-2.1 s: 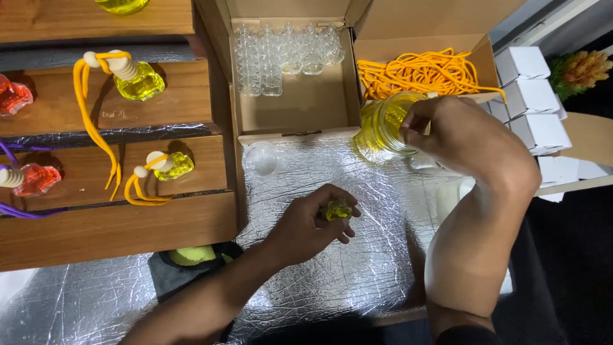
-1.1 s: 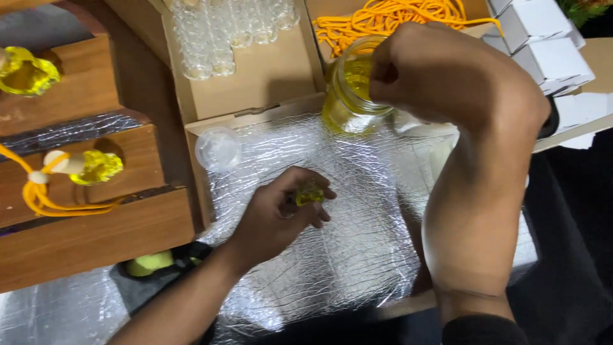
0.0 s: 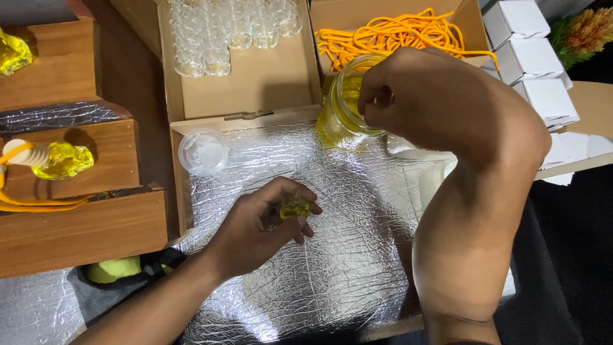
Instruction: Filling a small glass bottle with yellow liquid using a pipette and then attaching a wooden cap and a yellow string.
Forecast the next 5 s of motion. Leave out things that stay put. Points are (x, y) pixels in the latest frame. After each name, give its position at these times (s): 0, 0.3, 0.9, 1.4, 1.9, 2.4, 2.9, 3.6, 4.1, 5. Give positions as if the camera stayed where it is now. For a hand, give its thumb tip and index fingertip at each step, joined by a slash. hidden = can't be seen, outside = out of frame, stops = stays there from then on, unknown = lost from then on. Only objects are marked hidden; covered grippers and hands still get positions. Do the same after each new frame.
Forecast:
right hand: (386, 112)/(405, 111) (389, 113)/(405, 119) (387, 114)/(408, 109) (392, 114)/(418, 117) (394, 107)/(415, 114) (389, 107)/(416, 122) (389, 107)/(419, 118) (389, 106)/(417, 122) (387, 106)/(418, 120) (390, 99)/(420, 116)

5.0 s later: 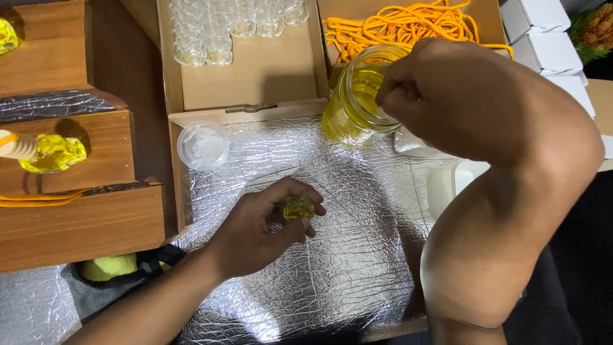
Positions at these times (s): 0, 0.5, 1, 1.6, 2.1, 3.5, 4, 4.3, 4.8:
small glass bottle: (298, 207) (298, 207) (299, 207) (292, 214) (286, 215) (295, 216) (293, 215) (287, 217) (274, 210)
clear plastic syringe: hidden (391, 105) (401, 94) (385, 124) (346, 175) (314, 177) (311, 175) (312, 170) (285, 172)
left hand: (307, 221)/(319, 204) (306, 222)/(321, 203) (307, 222)/(320, 204) (303, 230)/(313, 212) (297, 228)/(310, 209) (302, 232)/(312, 209) (302, 230)/(313, 206) (301, 231)/(310, 207) (282, 217)/(290, 204)
right hand: (403, 94)/(436, 114) (408, 93)/(395, 103) (433, 67)/(411, 75) (394, 98)/(380, 76) (381, 125)/(373, 113) (315, 184)/(330, 117) (306, 199)/(326, 121) (322, 192)/(335, 122) (297, 193)/(297, 111)

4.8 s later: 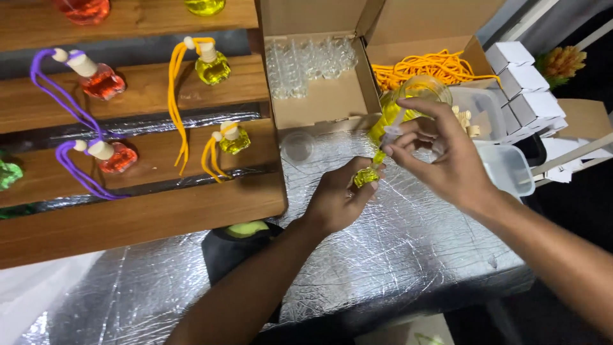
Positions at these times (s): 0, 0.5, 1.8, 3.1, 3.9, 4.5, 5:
small glass bottle: (366, 176) (377, 179) (371, 173) (378, 177) stops
left hand: (372, 180)/(378, 170) (386, 186)/(387, 171) (380, 180)/(383, 167) (385, 186)/(390, 169) stops
right hand: (393, 153)/(402, 98) (396, 155)/(406, 109) (386, 164)/(391, 115) (389, 153)/(384, 113) stops

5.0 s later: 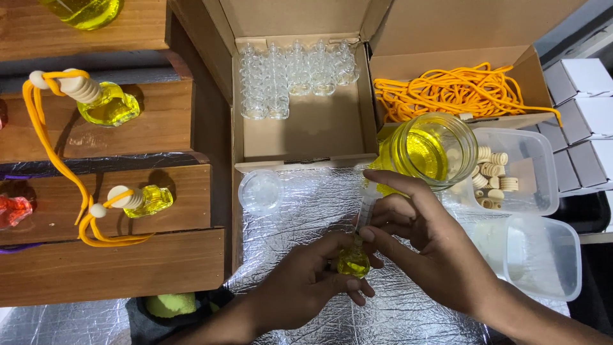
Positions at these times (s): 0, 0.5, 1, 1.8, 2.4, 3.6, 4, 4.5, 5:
small glass bottle: (352, 261) (353, 262) (353, 261) (353, 263) (353, 264) (341, 248) (339, 246) (330, 241) hidden
clear plastic syringe: (367, 206) (365, 207) (365, 207) (364, 209) (364, 209) (522, 191) (548, 231) (512, 254) (512, 254)
left hand: (361, 278)/(373, 250) (360, 279)/(373, 249) (361, 279)/(374, 247) (360, 280)/(372, 255) (360, 282)/(372, 254) (350, 260)/(364, 248) (347, 259)/(361, 245) (341, 254)/(350, 238) (318, 241)/(326, 215)
right hand: (368, 238)/(368, 179) (367, 239)/(367, 180) (368, 240)/(367, 182) (367, 241)/(365, 185) (367, 243)/(366, 187) (510, 218)/(527, 168) (537, 247)/(539, 217) (521, 252)/(534, 225) (279, 225)/(266, 216)

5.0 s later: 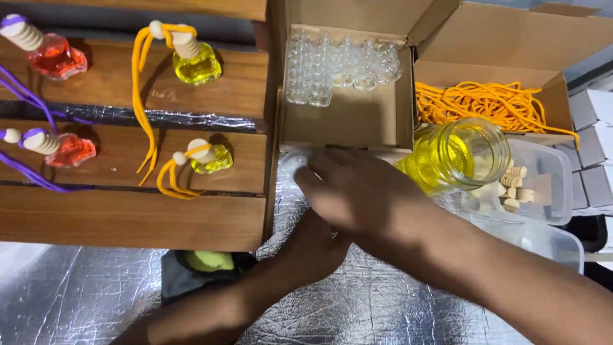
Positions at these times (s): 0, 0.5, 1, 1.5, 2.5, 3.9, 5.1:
left hand: (354, 223)/(362, 201) (347, 227)/(366, 232) (345, 226)/(366, 224) (346, 224)/(361, 213) (368, 226)/(375, 215) (366, 217)/(376, 206) (372, 227)/(379, 213)
right hand: (328, 201)/(318, 191) (314, 181)/(306, 186) (308, 169)/(299, 178) (340, 213)/(334, 209) (382, 220)/(384, 207) (364, 235)/(364, 193) (362, 236)/(371, 201)

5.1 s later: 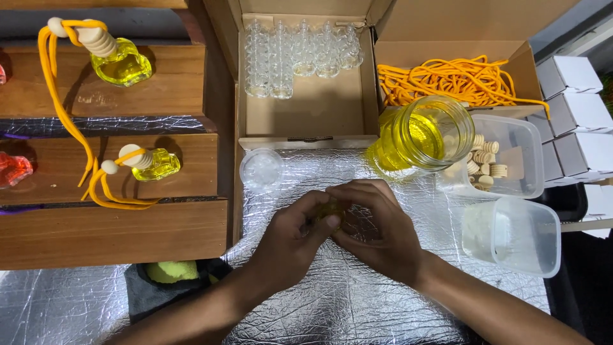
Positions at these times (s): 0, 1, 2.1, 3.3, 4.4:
small glass bottle: (330, 211) (333, 224) (338, 220) (345, 214) (345, 189)
left hand: (337, 221)/(344, 205) (344, 230)/(356, 217) (345, 229)/(354, 215) (341, 218)/(345, 211) (322, 202)/(334, 187)
right hand: (329, 231)/(334, 193) (328, 238)/(331, 200) (329, 239)/(319, 208) (335, 230)/(346, 194) (352, 196)/(348, 175)

